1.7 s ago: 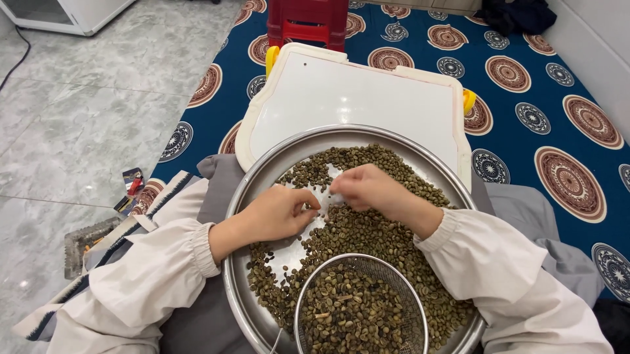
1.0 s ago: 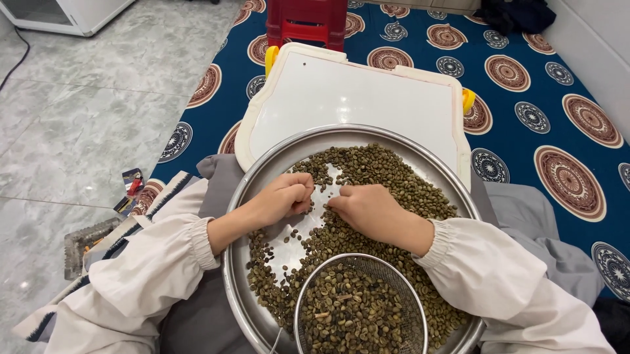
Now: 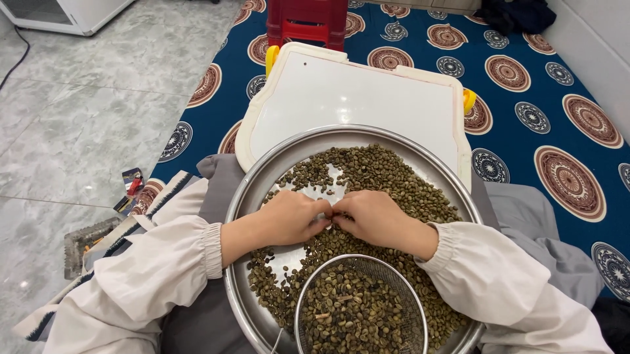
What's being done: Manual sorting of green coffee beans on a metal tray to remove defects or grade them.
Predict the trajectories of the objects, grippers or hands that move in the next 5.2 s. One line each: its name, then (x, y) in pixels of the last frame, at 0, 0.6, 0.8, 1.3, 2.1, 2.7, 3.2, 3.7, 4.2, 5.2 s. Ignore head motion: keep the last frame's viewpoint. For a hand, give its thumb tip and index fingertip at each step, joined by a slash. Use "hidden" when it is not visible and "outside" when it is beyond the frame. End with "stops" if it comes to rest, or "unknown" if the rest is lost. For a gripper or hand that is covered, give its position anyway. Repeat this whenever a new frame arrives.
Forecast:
left hand: (320, 221)/(323, 215) (315, 202)/(318, 199) (314, 205)/(316, 201) (317, 207)/(316, 203) (321, 183)/(320, 188) (306, 175)/(300, 181) (327, 208)/(327, 203) (313, 185)/(314, 196) (333, 203)/(337, 200) (310, 169)/(311, 171)
right hand: (341, 218)/(338, 215) (361, 177)/(355, 183) (344, 201)/(332, 199) (332, 207)/(331, 205) (330, 192)/(329, 195) (343, 202)/(340, 200) (348, 178)/(344, 186) (351, 198)/(342, 195) (355, 198)/(353, 202) (350, 196)/(343, 195)

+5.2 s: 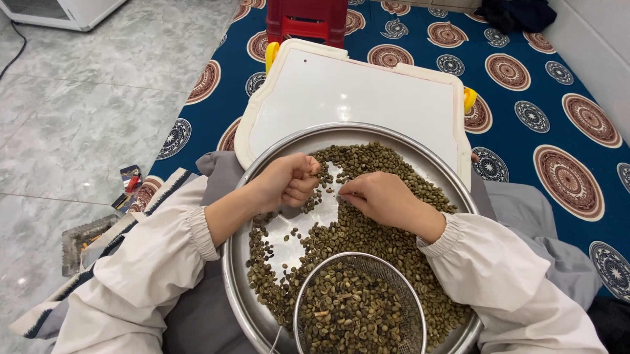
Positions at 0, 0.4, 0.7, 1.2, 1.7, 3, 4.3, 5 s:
left hand: (309, 167)/(310, 169) (317, 192)/(324, 197) (328, 195)/(331, 186) (327, 192)/(323, 186) (302, 158)/(302, 162) (299, 204)/(298, 200) (315, 201)/(310, 196) (287, 161)/(288, 160)
right hand: (350, 194)/(342, 193) (349, 199)/(347, 198) (345, 193)/(347, 195) (351, 189)/(343, 189) (344, 197)/(341, 194) (323, 186)/(317, 189) (327, 197)/(331, 195) (327, 200)/(327, 201)

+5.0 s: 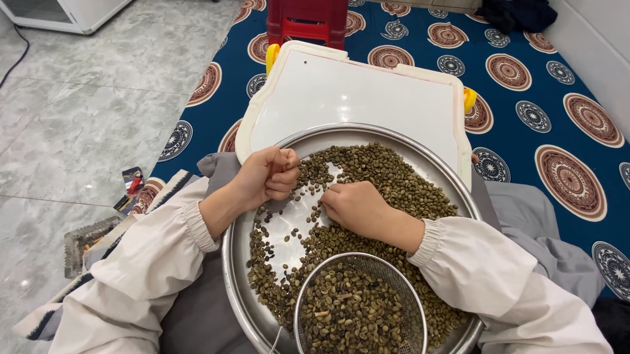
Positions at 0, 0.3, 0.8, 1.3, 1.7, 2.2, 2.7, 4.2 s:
left hand: (287, 162)/(288, 161) (287, 166)/(291, 164) (284, 169)/(283, 179) (301, 200)/(306, 209) (304, 209)/(301, 203) (304, 220)/(305, 219) (308, 214)/(304, 209) (291, 196)/(291, 205)
right hand: (327, 201)/(327, 202) (332, 189)/(329, 193) (329, 200)/(326, 198) (325, 204)/(325, 203) (333, 190)/(323, 199) (325, 214)/(324, 215) (325, 211)/(325, 210) (326, 219)/(315, 219)

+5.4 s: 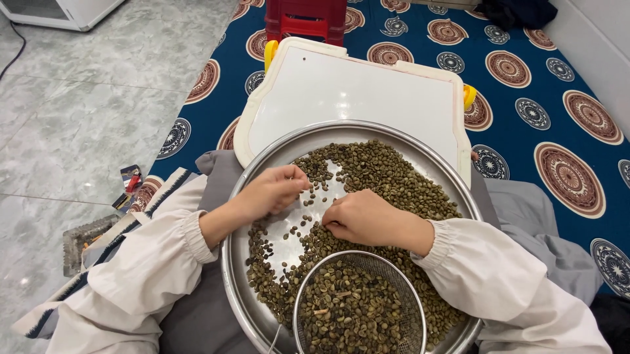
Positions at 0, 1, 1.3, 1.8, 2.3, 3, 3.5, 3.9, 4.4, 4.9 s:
left hand: (300, 181)/(303, 184) (307, 228)/(310, 224) (309, 223)/(309, 216) (301, 187)/(300, 183) (315, 179)/(321, 191) (316, 184)/(322, 179) (317, 185)/(316, 186) (289, 164)/(289, 166) (276, 194)/(284, 193) (285, 191)/(283, 191)
right hand: (332, 225)/(332, 225) (328, 220)/(329, 221) (354, 183)/(347, 183) outside unknown

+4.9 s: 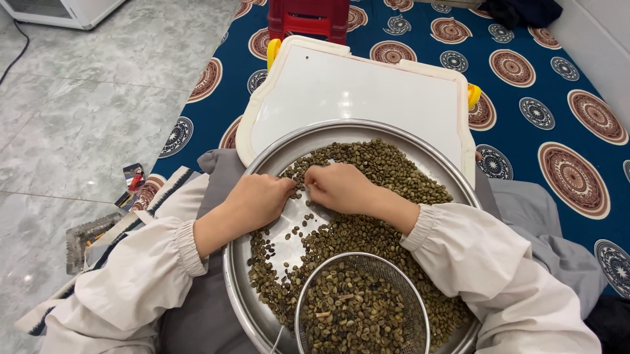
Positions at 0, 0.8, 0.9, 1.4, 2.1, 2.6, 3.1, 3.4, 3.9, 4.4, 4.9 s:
left hand: (289, 190)/(287, 189) (279, 171)/(277, 179) (278, 174)/(277, 182) (282, 193)/(286, 192) (291, 198)/(287, 198) (279, 174)/(284, 179) (283, 181)/(289, 180) (291, 178)/(289, 175) (287, 164)/(280, 168) (299, 177)/(302, 173) (299, 178)/(295, 175)
right hand: (314, 189)/(314, 186) (308, 187)/(302, 180) (309, 187)/(306, 182) (318, 175)/(309, 181) (306, 179)/(308, 182) (309, 185)/(301, 182) (312, 179)/(312, 178) (333, 159)/(323, 161) (312, 177)/(311, 174) (327, 153)/(324, 161) (316, 179)/(308, 176)

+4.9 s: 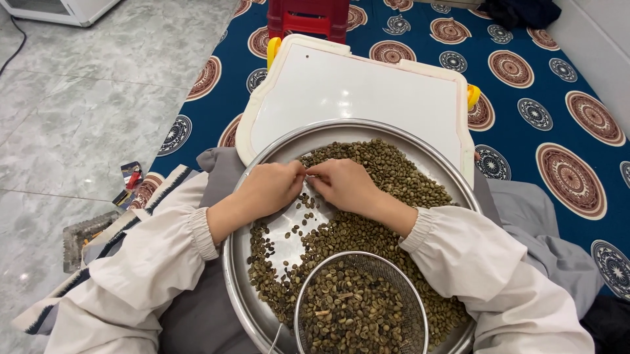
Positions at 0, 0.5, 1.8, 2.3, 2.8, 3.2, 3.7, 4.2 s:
small handful of green coffee beans: hidden (266, 173) (262, 165) (258, 169) (255, 174) (251, 178) hidden hidden
left hand: (299, 177)/(295, 174) (275, 165)/(284, 166) (269, 154)/(275, 149) (268, 175)/(272, 176) (281, 165)/(282, 162) (261, 169)/(269, 176) (275, 206)/(275, 208) (278, 196)/(275, 207)
right hand: (316, 179)/(307, 175) (320, 164)/(312, 167) (300, 178)/(296, 170) (300, 176)/(302, 174) (306, 166)/(310, 177) (308, 182)/(302, 180) (317, 185)/(315, 185) (326, 183)/(321, 181)

